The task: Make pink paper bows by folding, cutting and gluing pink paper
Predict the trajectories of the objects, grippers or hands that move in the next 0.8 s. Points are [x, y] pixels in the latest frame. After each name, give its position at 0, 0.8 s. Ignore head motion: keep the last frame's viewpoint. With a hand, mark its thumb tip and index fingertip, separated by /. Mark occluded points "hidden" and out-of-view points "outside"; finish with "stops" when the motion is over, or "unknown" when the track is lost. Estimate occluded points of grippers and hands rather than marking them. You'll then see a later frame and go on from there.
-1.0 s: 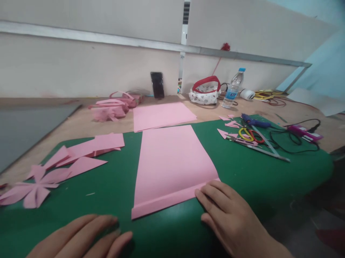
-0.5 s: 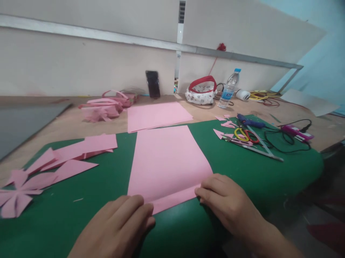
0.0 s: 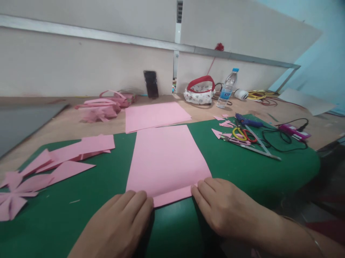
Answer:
left hand: [136, 216]/[146, 220] [152, 194]/[141, 206]
right hand: [202, 198]/[197, 200] [195, 180]/[201, 185]

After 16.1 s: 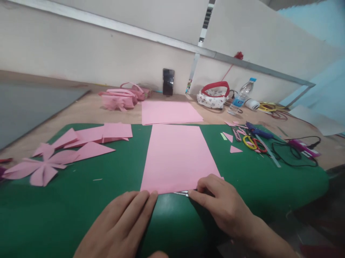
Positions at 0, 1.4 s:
long thin metal knife: [186, 193] [162, 197]
left hand: [155, 255]/[157, 197] [139, 249]/[150, 188]
right hand: [198, 196]/[192, 197] [172, 201]/[171, 203]

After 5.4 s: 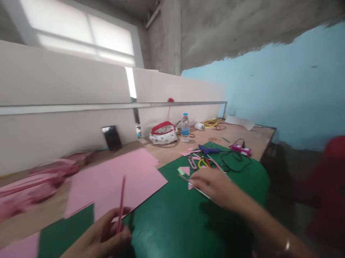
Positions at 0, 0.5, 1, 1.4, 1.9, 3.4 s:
folded pink paper strip: hidden [113, 234] outside outside outside outside
long thin metal knife: [196, 188] [200, 194] stops
blue hot glue gun: [209, 150] [205, 150] [186, 127] [126, 216] [123, 225] outside
right hand: [192, 182]/[190, 184] [205, 152]/[204, 149] [184, 136]/[180, 138] [138, 223]/[146, 224] [134, 229]/[147, 231] [151, 255]/outside

